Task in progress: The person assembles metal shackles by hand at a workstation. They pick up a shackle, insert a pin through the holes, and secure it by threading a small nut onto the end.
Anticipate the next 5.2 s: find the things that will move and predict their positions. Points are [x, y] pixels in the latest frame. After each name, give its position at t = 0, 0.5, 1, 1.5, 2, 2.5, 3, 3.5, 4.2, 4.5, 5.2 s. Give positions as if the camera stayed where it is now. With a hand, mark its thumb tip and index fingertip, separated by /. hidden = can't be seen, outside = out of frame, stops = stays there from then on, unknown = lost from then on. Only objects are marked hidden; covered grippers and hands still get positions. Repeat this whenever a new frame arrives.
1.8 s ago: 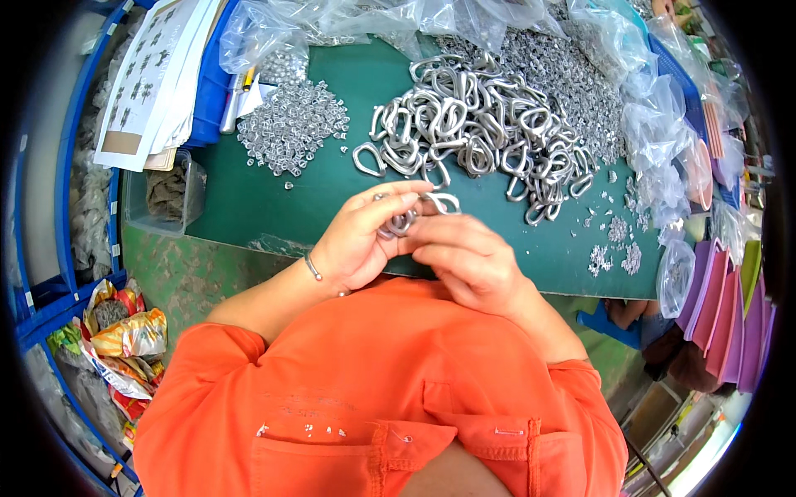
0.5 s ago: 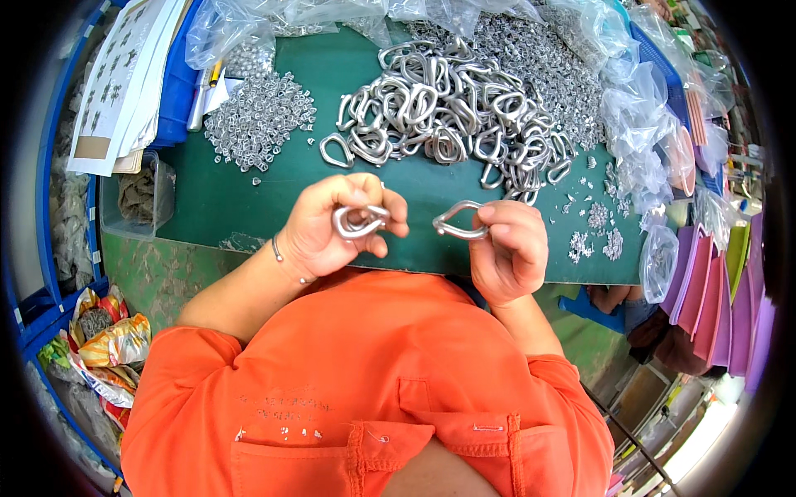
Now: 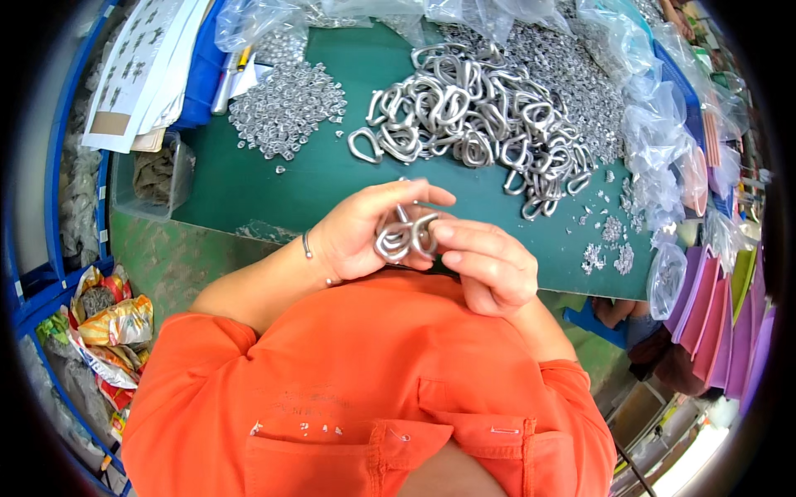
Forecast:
bunch of silver metal links: [394, 239] [350, 214] [368, 203] [373, 213] [395, 236] outside hidden hidden hidden hidden hidden
silver twisted metal link: hidden [399, 202] [429, 202] [448, 209] hidden hidden hidden hidden hidden hidden hidden
silver twisted metal link: hidden hidden hidden hidden hidden [496, 181] [509, 189] [484, 191] [408, 190] [408, 185] [398, 200]
silver twisted metal link: hidden hidden hidden hidden hidden hidden hidden hidden [453, 173] [434, 187] [437, 201]
left hand: [417, 184]/[440, 202] [379, 190]/[383, 182] [404, 212]/[406, 203] [407, 202]/[409, 196] [405, 193]/[428, 202] outside [533, 82]/[524, 82] [465, 169]/[467, 174] [433, 200]/[430, 190] [436, 193]/[432, 185] [419, 211]/[420, 191]
right hand: [463, 241]/[460, 241] [419, 213]/[429, 204] [456, 215]/[464, 204] [472, 212]/[467, 204] [480, 165]/[495, 152] [501, 180]/[495, 167] [510, 188]/[495, 173] [506, 197]/[494, 184] [462, 195]/[471, 186] [470, 199]/[465, 185] [443, 220]/[451, 189]

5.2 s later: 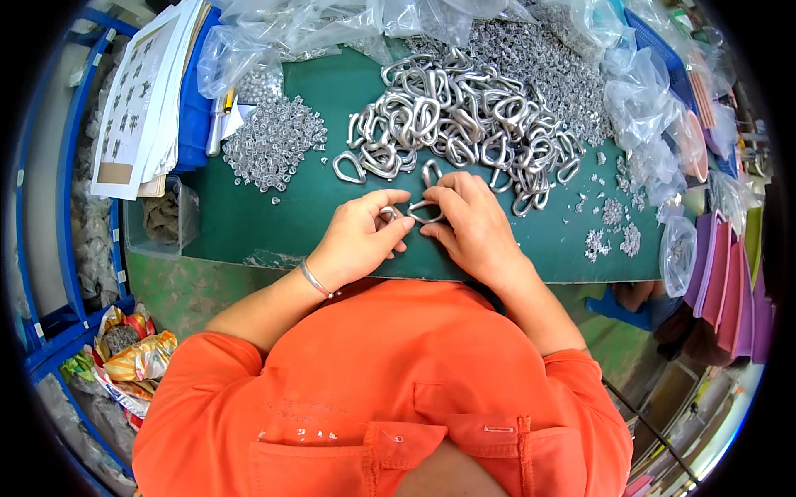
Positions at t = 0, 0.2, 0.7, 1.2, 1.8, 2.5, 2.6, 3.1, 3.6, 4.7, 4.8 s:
silver twisted metal link: [389, 215] [399, 215] [393, 229] [391, 216] [392, 219] [373, 207] [381, 218] [383, 216] [383, 222] [397, 235] [396, 235]
silver twisted metal link: [425, 211] [428, 217] [437, 220] [442, 220] [453, 217] hidden hidden hidden hidden hidden hidden
silver twisted metal link: [432, 174] [432, 174] [432, 174] [432, 174] [432, 174] [432, 174] [432, 174] [432, 174] [432, 174] [432, 213] [431, 213]
left hand: [409, 223]/[410, 204] [413, 225]/[413, 211] [413, 208]/[418, 220] [414, 211]/[421, 215] [416, 224]/[422, 214] [398, 206]/[401, 203] [401, 207]/[402, 205] [400, 206]/[404, 204] [400, 208]/[404, 209] [400, 200]/[426, 213] [399, 199]/[426, 214]
right hand: [434, 228]/[436, 197] [445, 220]/[447, 199] [452, 234]/[449, 232] [480, 198]/[451, 206] [478, 215]/[483, 199] [678, 144]/[679, 136] [653, 136]/[660, 120] [689, 154]/[691, 142] [552, 147]/[554, 134] [468, 206]/[449, 212] [467, 206]/[449, 212]

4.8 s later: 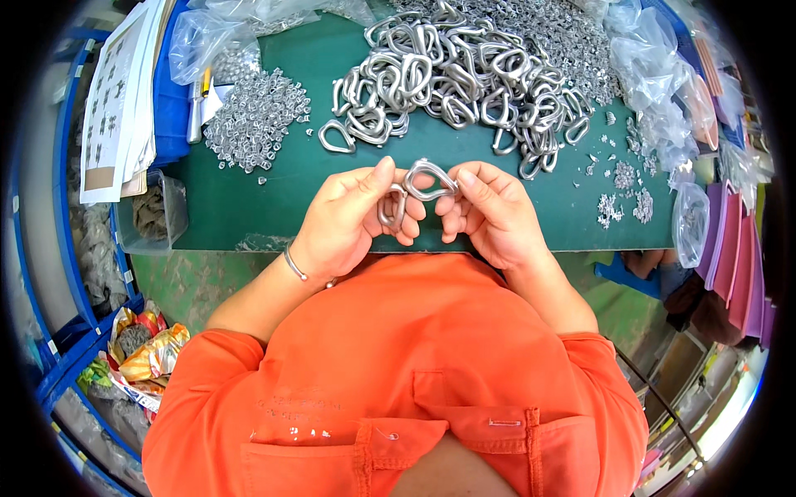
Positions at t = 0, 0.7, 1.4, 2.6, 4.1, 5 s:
silver twisted metal link: [429, 180] [482, 172] hidden hidden hidden hidden
silver twisted metal link: hidden hidden [494, 112] [441, 174] [424, 183] [439, 188]
left hand: [392, 168]/[424, 182] [395, 170]/[421, 183] [401, 173]/[418, 186] [405, 174]/[421, 185] [402, 165]/[405, 178] [402, 169]/[412, 181]
right hand: [469, 171]/[449, 179] [530, 159]/[523, 159] [505, 126]/[511, 111] [472, 157]/[450, 155] [446, 197]/[445, 185] [461, 213]/[461, 203]

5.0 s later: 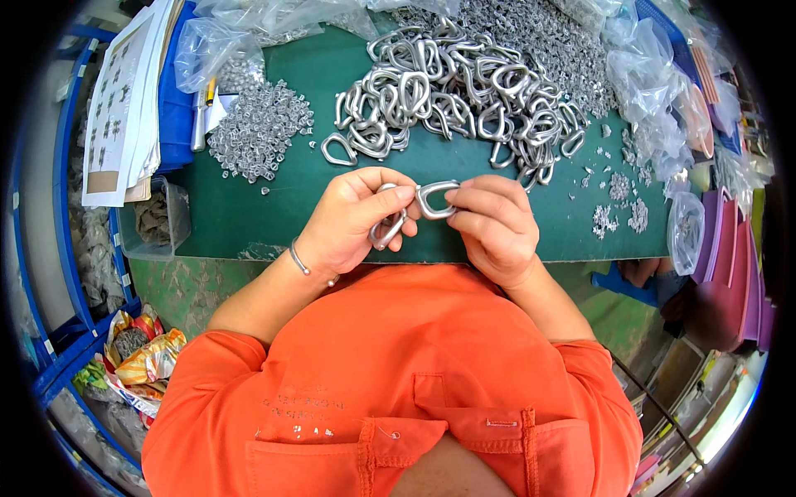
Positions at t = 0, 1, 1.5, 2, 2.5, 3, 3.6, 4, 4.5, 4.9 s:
silver twisted metal link: hidden hidden [423, 144] [423, 144] [423, 144] [423, 144] [424, 175] [424, 192] [421, 195] [436, 200]
left hand: [402, 182]/[412, 193] [399, 184]/[408, 193] [408, 183]/[414, 189] [394, 171]/[407, 184] [403, 181]/[409, 191] [401, 178]/[412, 180] [388, 174]/[397, 184] [394, 173]/[401, 191] [404, 183]/[407, 186] [406, 191]/[411, 190]
right hand: [459, 225]/[459, 215] [462, 124]/[474, 124] [462, 201]/[456, 194] [462, 198]/[456, 186] [460, 199]/[452, 188] [458, 215]/[449, 198] [445, 190]/[437, 180] [452, 209]/[443, 199] [436, 203]/[435, 186] [466, 193]/[455, 174]

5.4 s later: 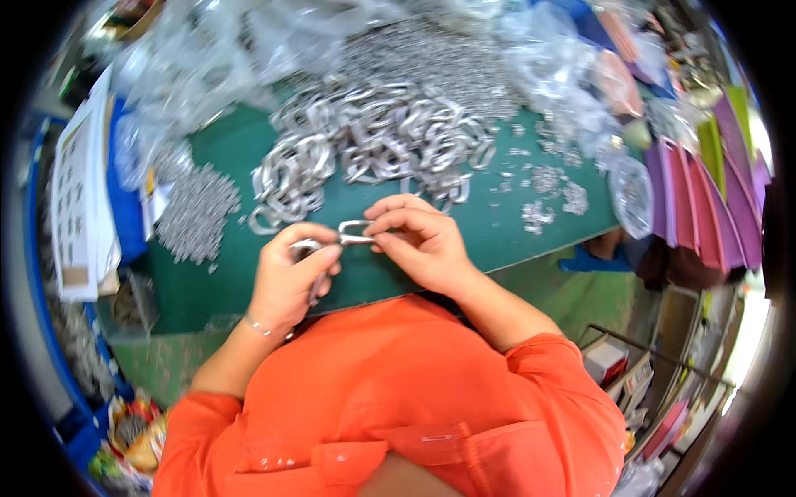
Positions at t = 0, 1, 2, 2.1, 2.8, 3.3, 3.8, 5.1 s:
silver twisted metal link: [312, 267] [315, 271] [319, 274] [319, 273] [313, 275] [312, 269] [299, 222] hidden
silver twisted metal link: hidden [377, 169] [352, 227] [349, 227] [350, 242] hidden hidden hidden
left hand: [335, 248]/[331, 239] [335, 245]/[334, 242] [331, 240]/[338, 243] [330, 237]/[337, 241] [340, 252]/[343, 246] [331, 240]/[334, 246] [293, 173]/[318, 174] [349, 225]/[354, 221]
right hand: [389, 230]/[381, 224] [387, 174]/[395, 160] [369, 239]/[366, 224] [367, 235]/[365, 221] [364, 239]/[359, 228] [415, 62]/[415, 64] [436, 101]/[424, 95] [382, 234]/[383, 217]

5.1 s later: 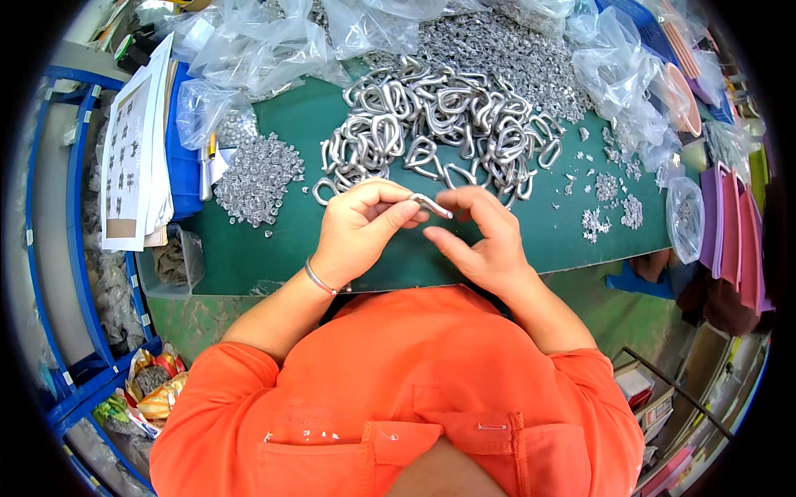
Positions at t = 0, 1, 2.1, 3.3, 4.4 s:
silver twisted metal link: [430, 205] [418, 238] [388, 256] [388, 255] [382, 252]
silver twisted metal link: [460, 178] [460, 178] [438, 225] hidden hidden
left hand: [411, 206]/[417, 203] [399, 203]/[423, 214] [411, 217]/[420, 228] [393, 210]/[422, 232] [395, 208]/[411, 225]
right hand: [442, 220]/[446, 202] [429, 260]/[422, 256] [459, 212]/[459, 192] [440, 198]/[447, 193] [442, 210]/[440, 198]

